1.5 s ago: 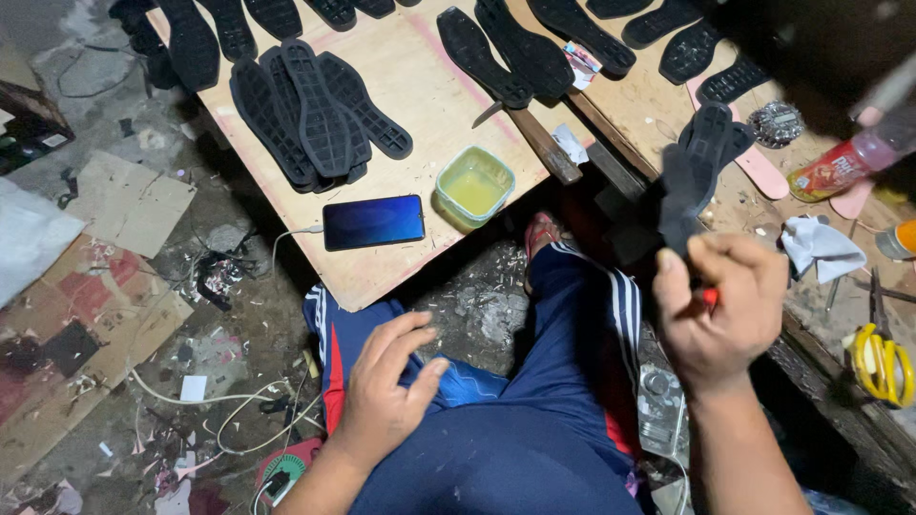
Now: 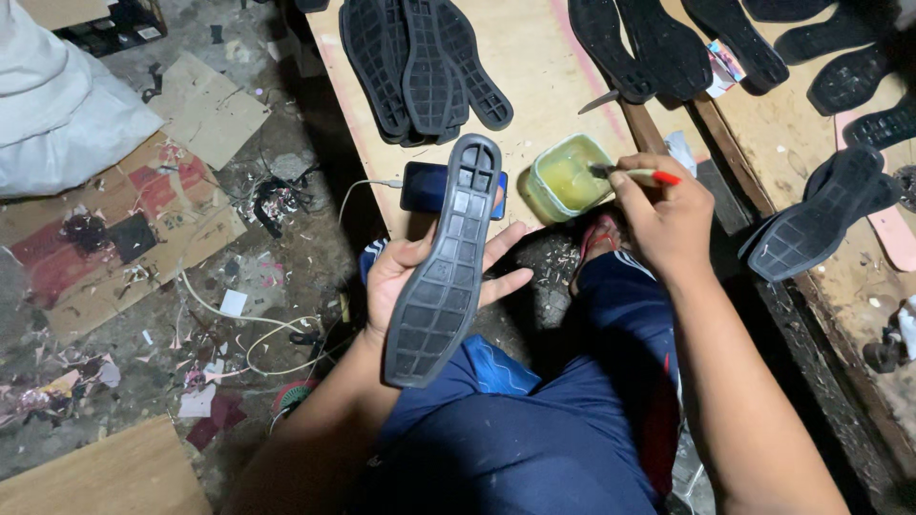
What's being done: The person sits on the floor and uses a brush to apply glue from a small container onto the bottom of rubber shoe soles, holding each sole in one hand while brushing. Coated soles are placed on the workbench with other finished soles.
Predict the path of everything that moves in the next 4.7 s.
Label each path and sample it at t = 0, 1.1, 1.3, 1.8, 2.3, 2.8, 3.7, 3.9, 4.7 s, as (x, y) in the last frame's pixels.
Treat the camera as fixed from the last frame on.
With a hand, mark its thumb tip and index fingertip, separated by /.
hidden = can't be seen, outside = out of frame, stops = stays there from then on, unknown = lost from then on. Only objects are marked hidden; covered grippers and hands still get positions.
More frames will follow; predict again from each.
black rubber shoe sole: (449, 262) (499, 340) (501, 343) (495, 342) (480, 339) (476, 337) (457, 303) (470, 299) (483, 303)
cream glue brush with red tip: (635, 175) (624, 304) (651, 269) (655, 272) (627, 310) (661, 215) (657, 193) (653, 239) (646, 278)
left hand: (422, 244)/(477, 185) (497, 344)/(525, 244) (497, 351)/(529, 249) (484, 350)/(516, 248) (471, 337)/(507, 246) (471, 335)/(514, 267) (410, 324)/(476, 228) (430, 333)/(488, 227) (439, 341)/(498, 235)
right hand: (615, 184)/(621, 171) (591, 300)/(599, 279) (616, 268)/(628, 247) (626, 269)/(637, 253) (595, 303)/(603, 288) (634, 214)/(638, 196) (638, 188)/(635, 188) (647, 238)/(644, 228) (620, 284)/(628, 264)

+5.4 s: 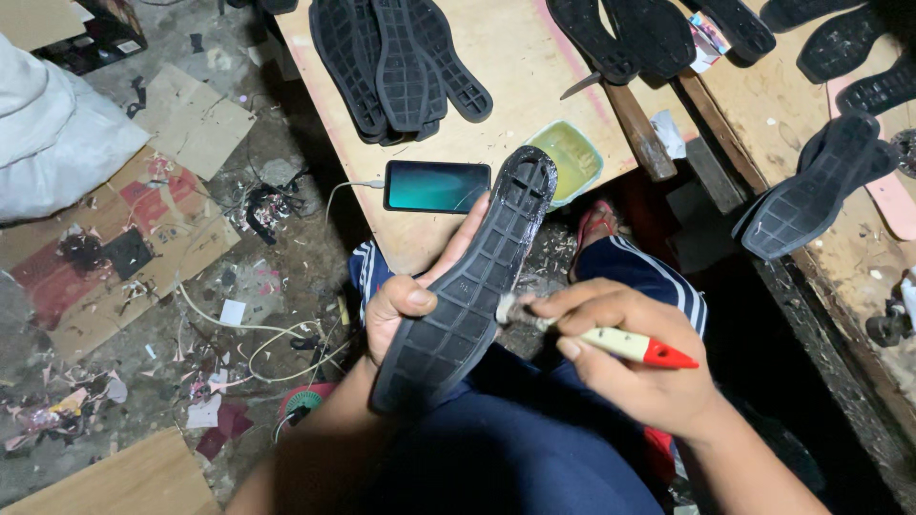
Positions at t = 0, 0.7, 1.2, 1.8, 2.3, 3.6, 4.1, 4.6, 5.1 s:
black rubber shoe sole: (471, 279) (472, 247) (493, 229) (440, 246) (429, 213) (506, 207) (519, 223) (511, 214) (480, 192)
cream glue brush with red tip: (598, 336) (608, 328) (593, 326) (589, 166) (604, 166) (598, 365) (551, 378) (549, 374) (604, 358)
left hand: (419, 299)/(494, 203) (418, 268)/(494, 183) (430, 267)/(506, 164) (381, 263)/(456, 181) (378, 267)/(445, 161) (454, 211)/(515, 136) (453, 185)/(531, 162) (439, 169)/(517, 146) (397, 163)/(483, 124)
right hand: (567, 351)/(565, 334) (589, 343)/(584, 314) (572, 327)/(574, 309) (576, 176)/(584, 158) (591, 175)/(590, 163) (559, 365)/(561, 343) (526, 381)/(520, 356) (524, 380)/(516, 355) (571, 353)/(573, 334)

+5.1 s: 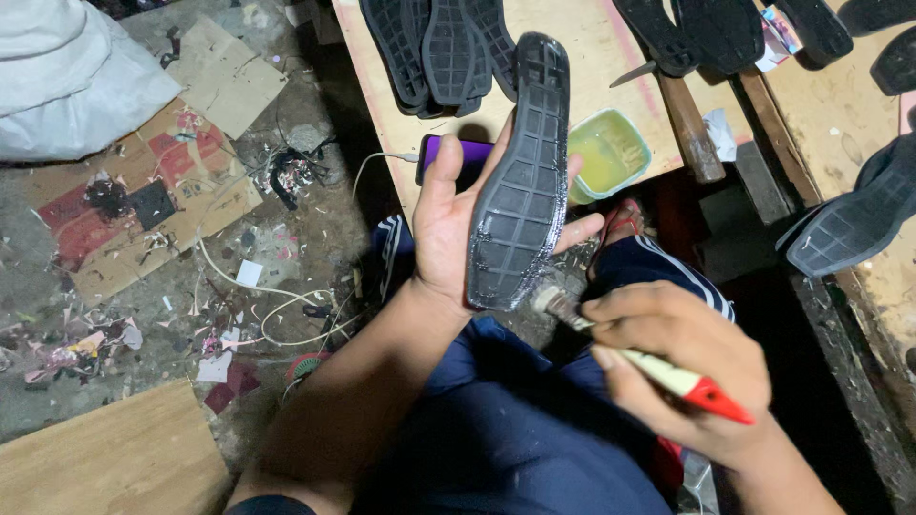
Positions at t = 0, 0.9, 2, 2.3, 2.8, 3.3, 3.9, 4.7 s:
black rubber shoe sole: (524, 175) (463, 234) (529, 221) (542, 241) (537, 273) (528, 283) (538, 231) (521, 184)
cream glue brush with red tip: (641, 359) (639, 160) (579, 346) (613, 305) (658, 270) (645, 297) (558, 354) (566, 370)
left hand: (443, 136)/(535, 104) (373, 207)/(477, 164) (432, 192)/(519, 148) (444, 207)/(555, 178) (431, 215)/(575, 204) (431, 237)/(560, 233) (454, 182)/(552, 154) (429, 140)/(521, 100)
right hand: (606, 350)/(611, 331) (633, 158)/(633, 153) (551, 341)/(552, 329) (584, 305)/(591, 291) (628, 274)/(640, 252) (625, 287)/(632, 265) (528, 352)/(537, 333) (544, 375)/(543, 362)

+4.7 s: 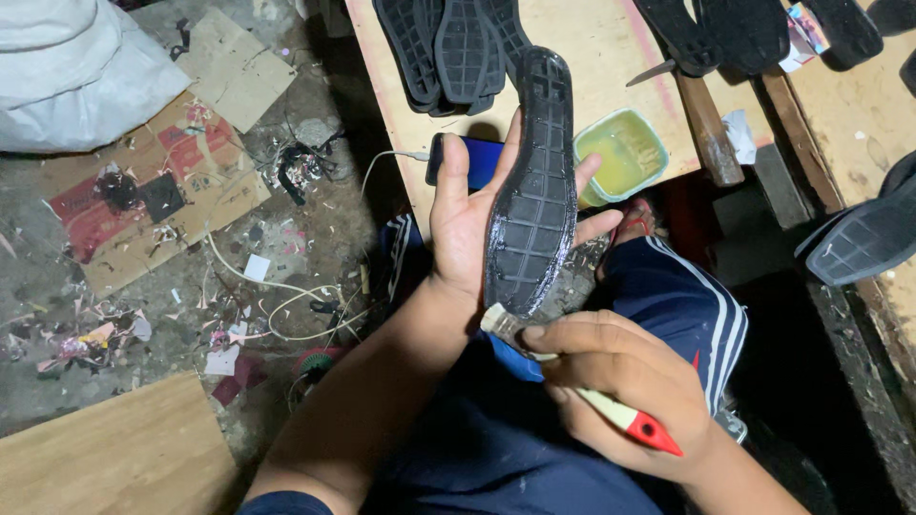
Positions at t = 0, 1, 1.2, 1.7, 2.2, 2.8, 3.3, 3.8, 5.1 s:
black rubber shoe sole: (535, 187) (558, 228) (540, 224) (478, 245) (469, 264) (523, 281) (518, 300) (518, 311) (484, 300)
cream glue brush with red tip: (580, 382) (672, 255) (603, 327) (673, 157) (659, 162) (650, 256) (668, 262) (652, 268) (632, 145)
left hand: (442, 142)/(537, 101) (467, 187)/(565, 160) (447, 184)/(545, 154) (356, 188)/(501, 148) (382, 205)/(501, 173) (458, 216)/(562, 195) (458, 232)/(555, 217) (464, 244)/(564, 236) (418, 248)/(511, 222)
right hand: (557, 386)/(557, 373) (619, 267)/(630, 255) (568, 318)/(580, 302) (649, 165)/(659, 151) (642, 171)/(645, 163) (605, 256)/(612, 235) (623, 252)/(630, 239) (598, 268)/(609, 251) (614, 162)/(624, 148)

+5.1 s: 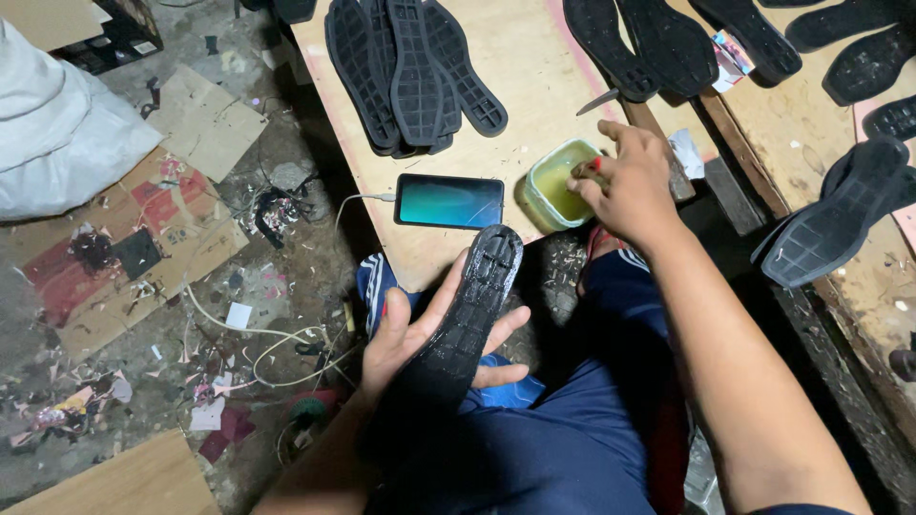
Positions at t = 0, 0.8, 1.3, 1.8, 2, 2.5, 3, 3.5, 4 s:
black rubber shoe sole: (455, 335) (483, 338) (481, 349) (470, 345) (470, 344) (467, 344) (465, 333) (456, 314) (443, 316)
cream glue brush with red tip: (588, 169) (624, 263) (604, 281) (635, 263) (613, 285) (647, 279) (634, 310) (653, 270) (590, 178)
left hand: (384, 292)/(477, 256) (456, 296)/(494, 250) (455, 316)/(500, 261) (437, 301)/(487, 260) (443, 300)/(488, 260) (431, 297)/(491, 261) (423, 291)/(494, 265) (392, 268)/(479, 248) (370, 273)/(462, 249)
right hand: (573, 186)/(581, 172) (594, 270)/(603, 250) (572, 278)/(582, 261) (598, 256)/(615, 244) (577, 286)/(591, 269) (608, 275)/(618, 261) (592, 306)/(599, 291) (625, 272)/(630, 251) (578, 195)/(580, 181)

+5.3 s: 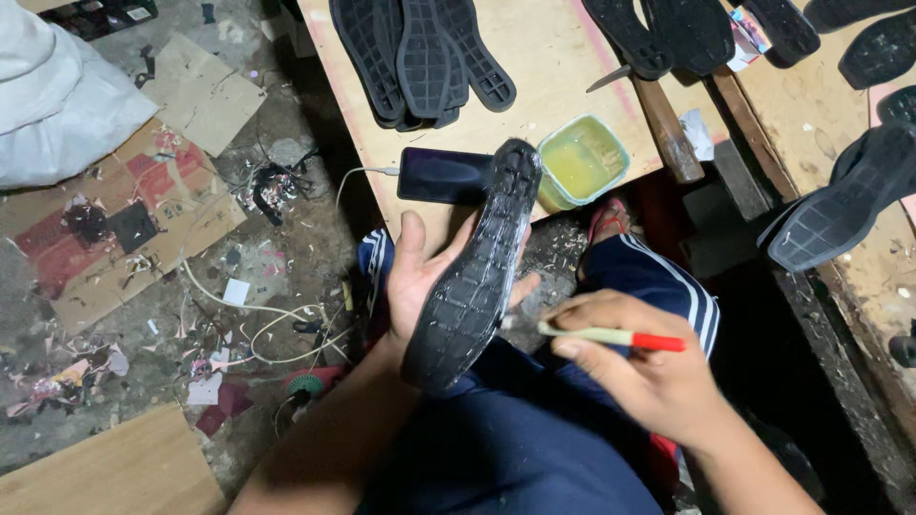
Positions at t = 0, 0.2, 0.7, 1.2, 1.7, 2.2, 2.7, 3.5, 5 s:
black rubber shoe sole: (478, 267) (501, 240) (514, 194) (531, 196) (539, 230) (522, 266) (504, 302) (497, 320) (485, 206)
cream glue brush with red tip: (593, 333) (621, 300) (585, 366) (571, 376) (545, 405) (609, 319) (628, 282) (682, 244) (683, 311)
left hand: (404, 217)/(504, 202) (416, 193)/(526, 180) (417, 152)/(532, 133) (445, 149)/(552, 132) (449, 180)/(564, 165) (436, 223)/(554, 215) (406, 253)/(541, 254) (397, 279)/(528, 278) (442, 144)/(498, 147)
right hand: (564, 354)/(561, 334) (590, 304)/(591, 286) (549, 358)/(557, 338) (537, 373)/(545, 344) (507, 405)/(517, 379) (575, 322)/(574, 307) (590, 289)/(600, 263) (648, 245)/(662, 222) (688, 306)/(674, 299)

